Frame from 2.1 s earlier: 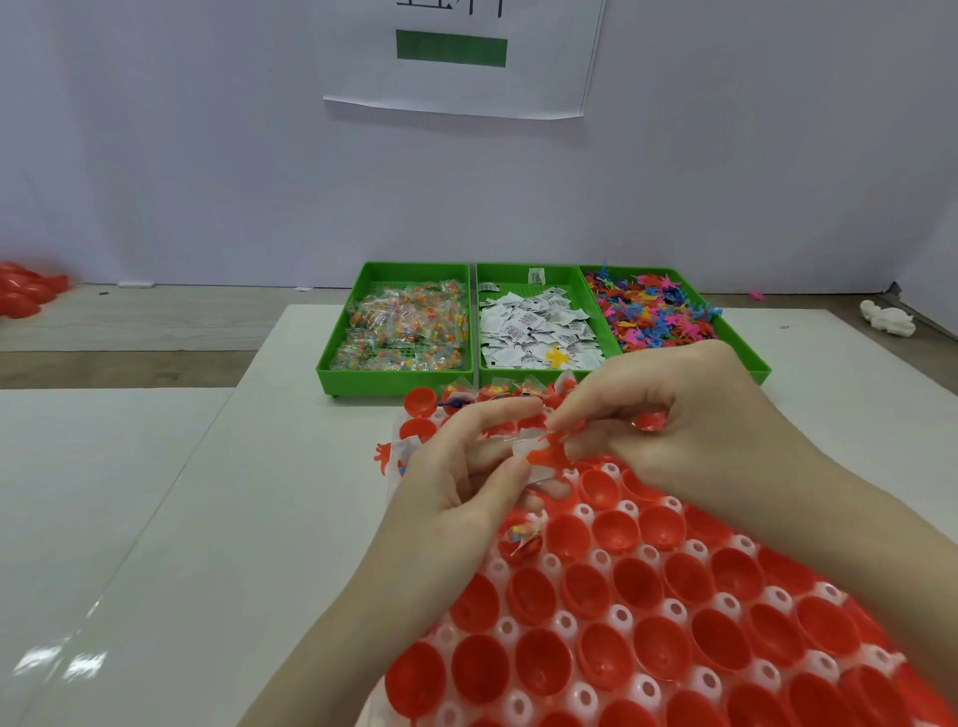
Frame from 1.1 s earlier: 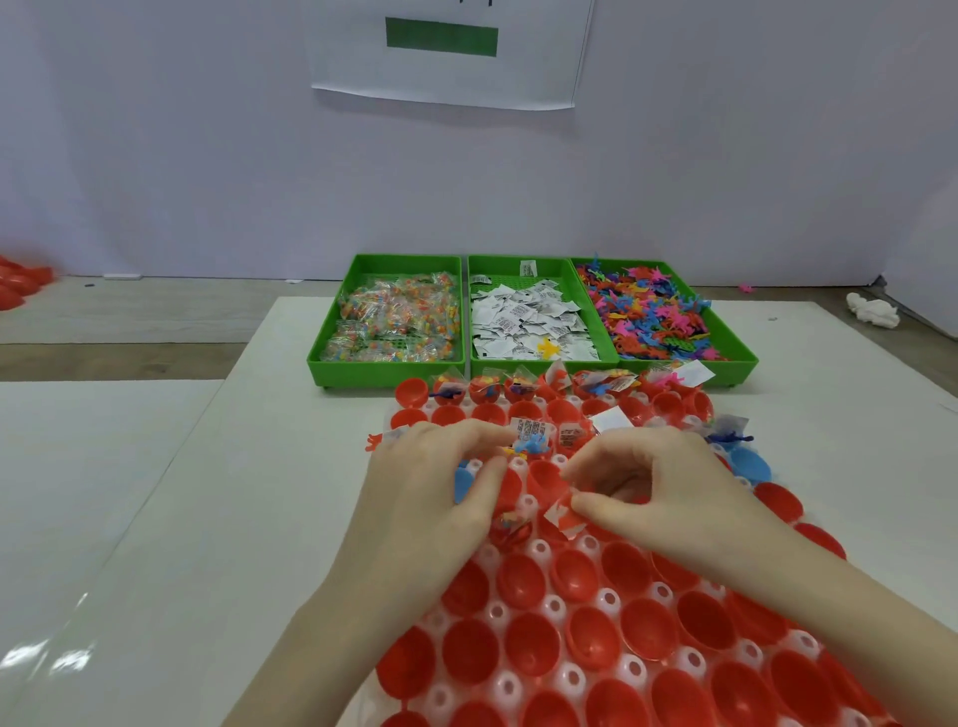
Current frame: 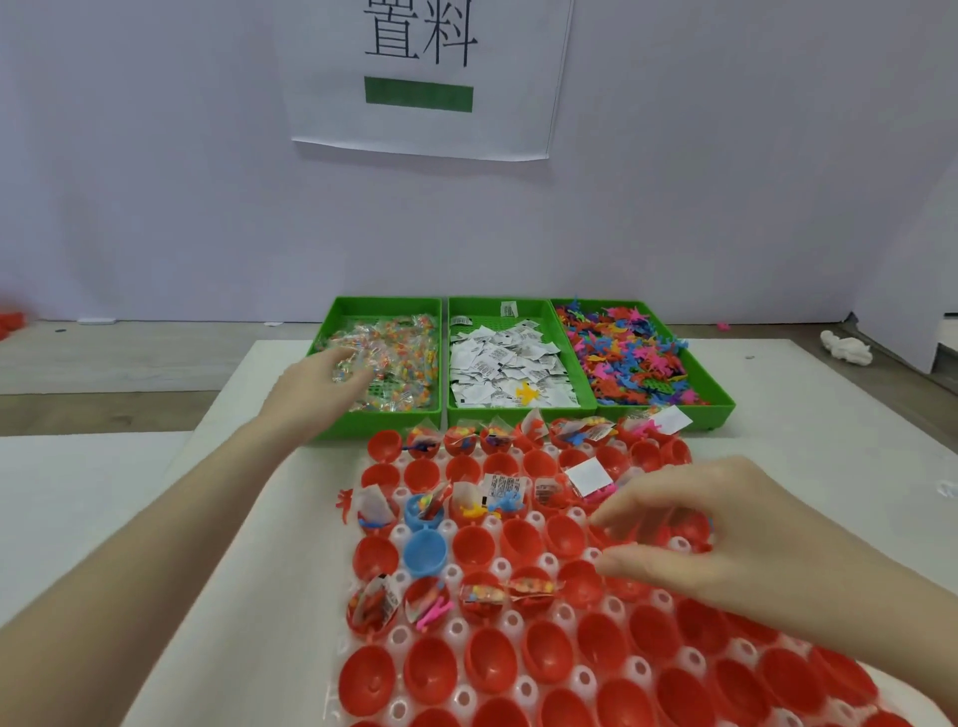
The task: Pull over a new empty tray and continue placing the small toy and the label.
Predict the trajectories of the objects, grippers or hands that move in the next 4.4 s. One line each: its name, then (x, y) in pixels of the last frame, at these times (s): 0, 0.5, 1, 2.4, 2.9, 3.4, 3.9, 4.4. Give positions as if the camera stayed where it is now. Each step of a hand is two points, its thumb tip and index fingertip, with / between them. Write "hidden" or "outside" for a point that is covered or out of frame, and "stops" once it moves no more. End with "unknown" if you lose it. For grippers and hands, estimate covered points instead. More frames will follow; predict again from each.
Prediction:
clear candy packet: hidden (371, 366) (327, 347) (348, 358) (372, 369) hidden hidden hidden
white paper label: hidden hidden hidden hidden (496, 338) (481, 364) (552, 390) (562, 395)
small red plastic toy: hidden hidden hidden hidden hidden hidden (582, 389) (571, 372)
left hand: (375, 364)/(353, 348) (373, 354)/(368, 353) (332, 339)/(336, 344) (361, 341)/(365, 355) (389, 355)/(390, 352) (477, 346)/(518, 353) (549, 385)/(582, 397) (577, 378)/(605, 389)
right hand: (586, 586)/(583, 556) (612, 380)/(617, 377) (597, 388)/(607, 385) (456, 400)/(486, 400) (497, 332)/(526, 363) (487, 358)/(472, 370) (595, 370)/(579, 284) (581, 400)/(594, 305)

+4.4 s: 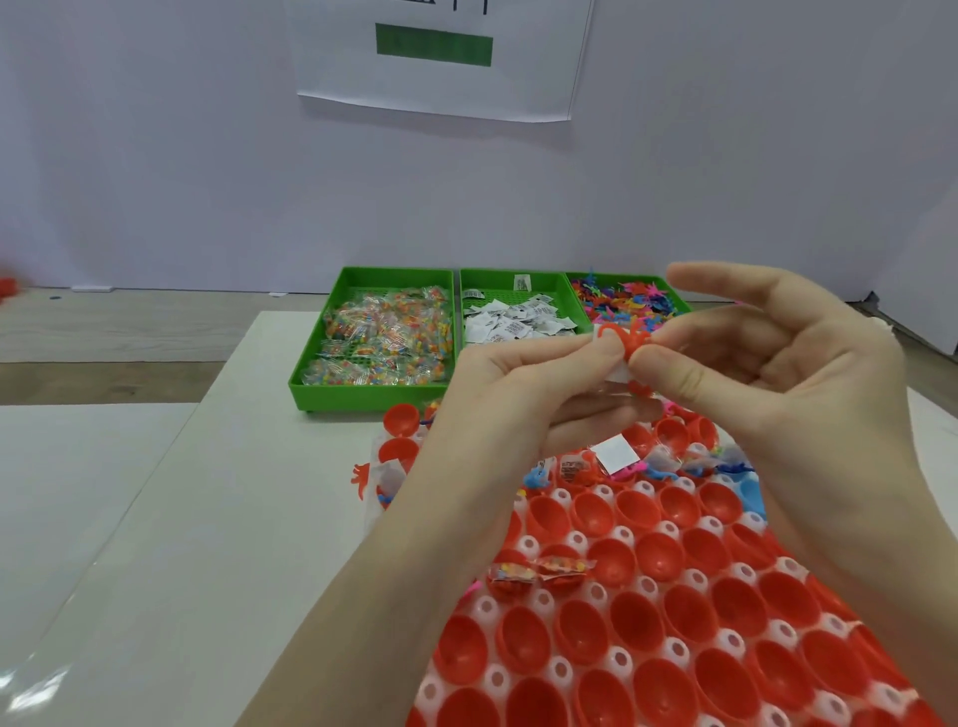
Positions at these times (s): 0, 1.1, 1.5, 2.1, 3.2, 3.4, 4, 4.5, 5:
clear candy packet: hidden (603, 525) (600, 559) (596, 563) (615, 559) stops
white paper label: (617, 364) (603, 524) (600, 559) hidden (617, 553) stops
small red plastic toy: (626, 340) (609, 524) hidden hidden hidden hidden hidden hidden hidden
clear candy packet: hidden hidden hidden hidden hidden (376, 325) (346, 301) (362, 317) (366, 321)
left hand: (629, 347)/(660, 359) (604, 540)/(590, 514) (589, 542)/(577, 541) (581, 537)/(601, 544) (405, 353)/(382, 350) (399, 320)/(383, 326) (356, 319)/(367, 308) (362, 328)/(378, 319) (371, 320)/(383, 318)
right hand: (647, 369)/(657, 265) (595, 535)/(601, 531) (599, 566)/(580, 551) (598, 562)/(573, 546) (675, 533)/(683, 520) (685, 383)/(685, 391) (617, 362)/(631, 358) (654, 343)/(658, 327) (486, 361)/(525, 365)

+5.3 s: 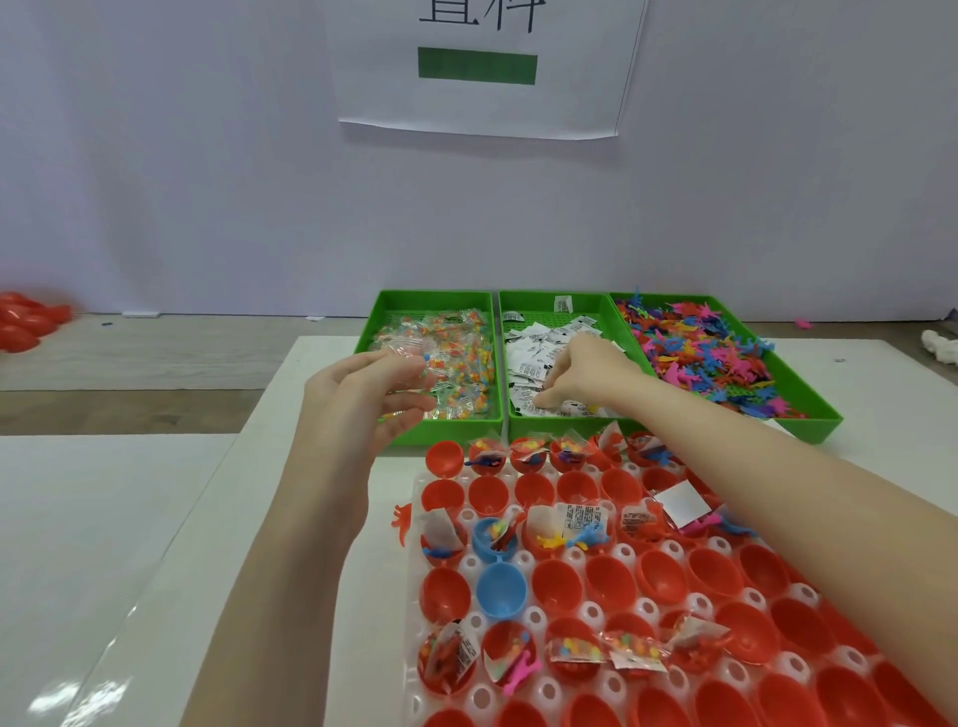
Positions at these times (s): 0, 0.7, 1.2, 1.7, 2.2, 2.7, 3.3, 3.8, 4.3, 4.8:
clear candy packet: (416, 357) (432, 365) (536, 369) (587, 394) (647, 423) (719, 458) (794, 594) (726, 625) (751, 629) (751, 629)
white label with QR code: hidden (539, 373) (586, 323) (700, 375) (728, 435) (757, 486) (780, 589) (727, 627) hidden hidden
small red plastic toy: hidden hidden hidden hidden (819, 419) (781, 472) (790, 577) hidden hidden hidden
left hand: (421, 354)/(433, 353) (443, 363)/(453, 365) (575, 375)/(567, 365) (713, 397)/(744, 393) (721, 450)/(765, 466) (751, 500)/(779, 478) (769, 564)/(737, 535) (753, 631)/(718, 598) (453, 373)/(438, 364) (420, 331)/(405, 325)
right hand: (528, 401)/(554, 397) (557, 374)/(576, 397) (579, 309)/(590, 339) (742, 362)/(683, 346) (838, 384)/(766, 311) (817, 439)/(756, 291) (745, 544)/(755, 541) (720, 632)/(736, 646) (741, 670)/(739, 617) (753, 365)/(757, 373)

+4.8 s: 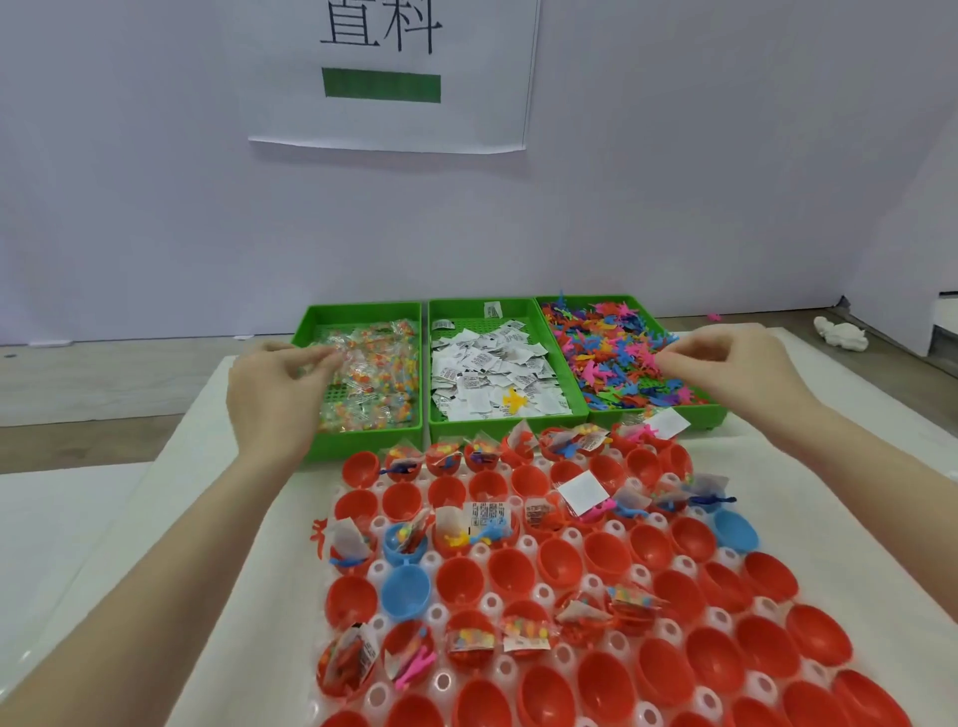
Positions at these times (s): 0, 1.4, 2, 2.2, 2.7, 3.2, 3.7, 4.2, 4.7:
clear candy packet: (337, 357) (346, 372) (410, 396) hidden hidden hidden hidden (654, 542) (666, 578)
white paper label: hidden (470, 396) (457, 349) (472, 408) (625, 461) (677, 471) (643, 466) (655, 545) (667, 581)
small blue plastic toy: hidden hidden hidden hidden (730, 436) (742, 454) (658, 446) (674, 538) (681, 574)
left hand: (336, 345)/(323, 340) (349, 356)/(355, 352) (405, 373)/(419, 369) (472, 375)/(500, 379) (650, 464)/(673, 450) (699, 482)/(723, 456) (696, 502)/(690, 421) (697, 591)/(688, 517) (660, 603)/(652, 577)
right hand: (645, 358)/(649, 366) (458, 401)/(475, 393) (450, 336)/(459, 341) (467, 381)/(470, 390) (688, 397)/(618, 357) (764, 430)/(705, 318) (704, 465)/(636, 385) (649, 552)/(662, 535) (653, 594)/(656, 582)

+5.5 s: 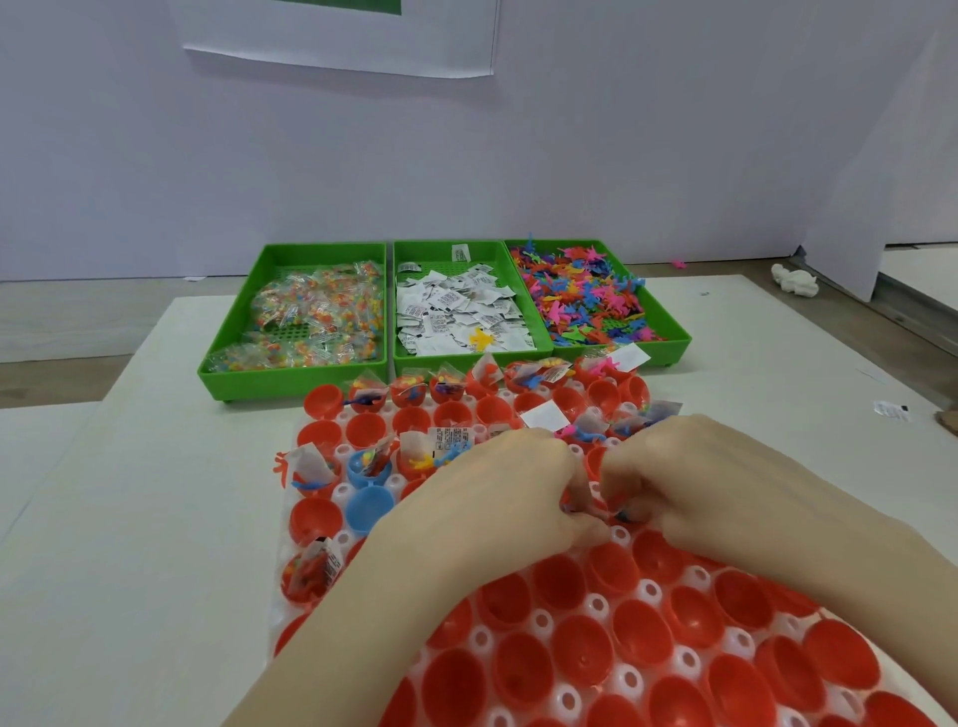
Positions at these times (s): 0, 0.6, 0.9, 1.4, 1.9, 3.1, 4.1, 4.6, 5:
clear candy packet: hidden hidden hidden hidden hidden (305, 309) (458, 311) (550, 310) (551, 333)
white paper label: hidden hidden hidden hidden hidden (441, 289) (486, 295) (573, 299) (583, 344)
left hand: (618, 516)/(602, 494) (305, 283)/(289, 279) (338, 346)/(308, 330) (325, 323)/(311, 329) (290, 312)/(302, 297) (309, 322)/(312, 300) (461, 296)/(464, 291) (588, 336)/(601, 295) (584, 350)/(607, 316)
right hand: (612, 493)/(597, 493) (655, 488)/(663, 486) (637, 348)/(636, 350) (541, 319)/(535, 277) (581, 294)/(574, 295) (440, 307)/(460, 309) (473, 260)/(499, 356) (561, 284)/(546, 386) (584, 303)/(561, 296)

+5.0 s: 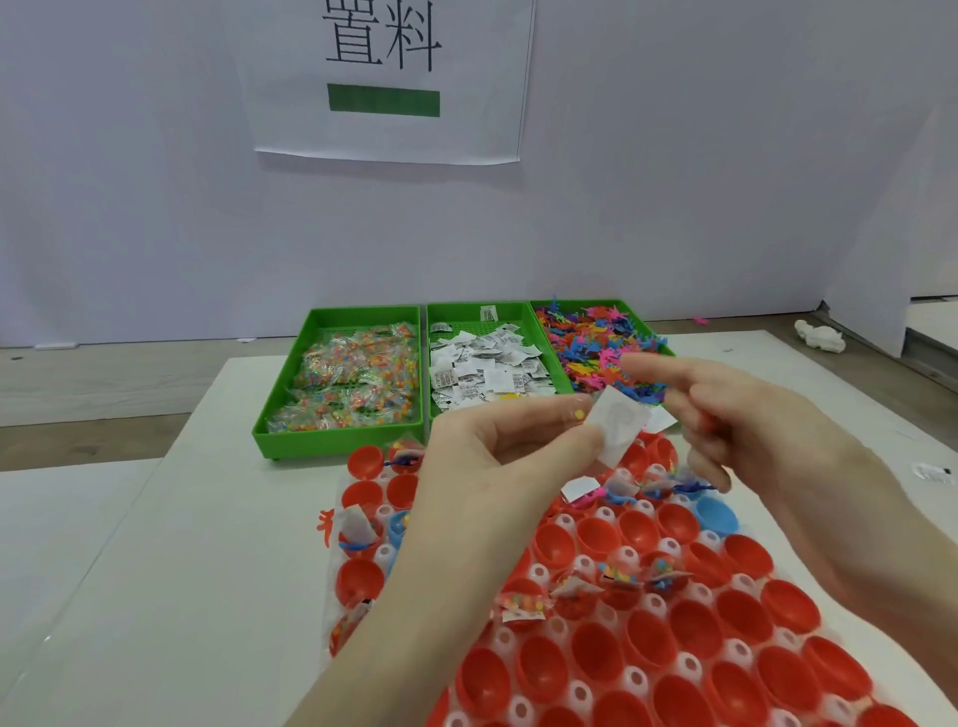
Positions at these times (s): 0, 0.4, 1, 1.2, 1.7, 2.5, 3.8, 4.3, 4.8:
clear candy packet: (584, 414) (590, 419) (658, 426) (681, 429) (734, 434) hidden (700, 552) (717, 558) (717, 558)
white paper label: (614, 424) (618, 433) (660, 446) (680, 421) (735, 434) hidden (700, 552) (714, 555) (714, 555)
small red plastic toy: hidden (651, 427) (663, 437) (684, 409) hidden hidden hidden hidden hidden
left hand: (614, 429)/(635, 401) (621, 439)/(637, 407) (686, 452)/(705, 431) (696, 424)/(715, 428) (739, 410)/(763, 442) (722, 525)/(690, 505) (355, 400)/(320, 386) (349, 378)/(324, 386) (311, 360)/(302, 324)
right hand: (613, 385)/(591, 376) (698, 457)/(653, 407) (709, 450)/(660, 392) (687, 423)/(703, 370) (741, 448)/(741, 389) (704, 569)/(680, 556) (694, 561)/(667, 527) (644, 346)/(651, 355) (600, 371)/(628, 380)

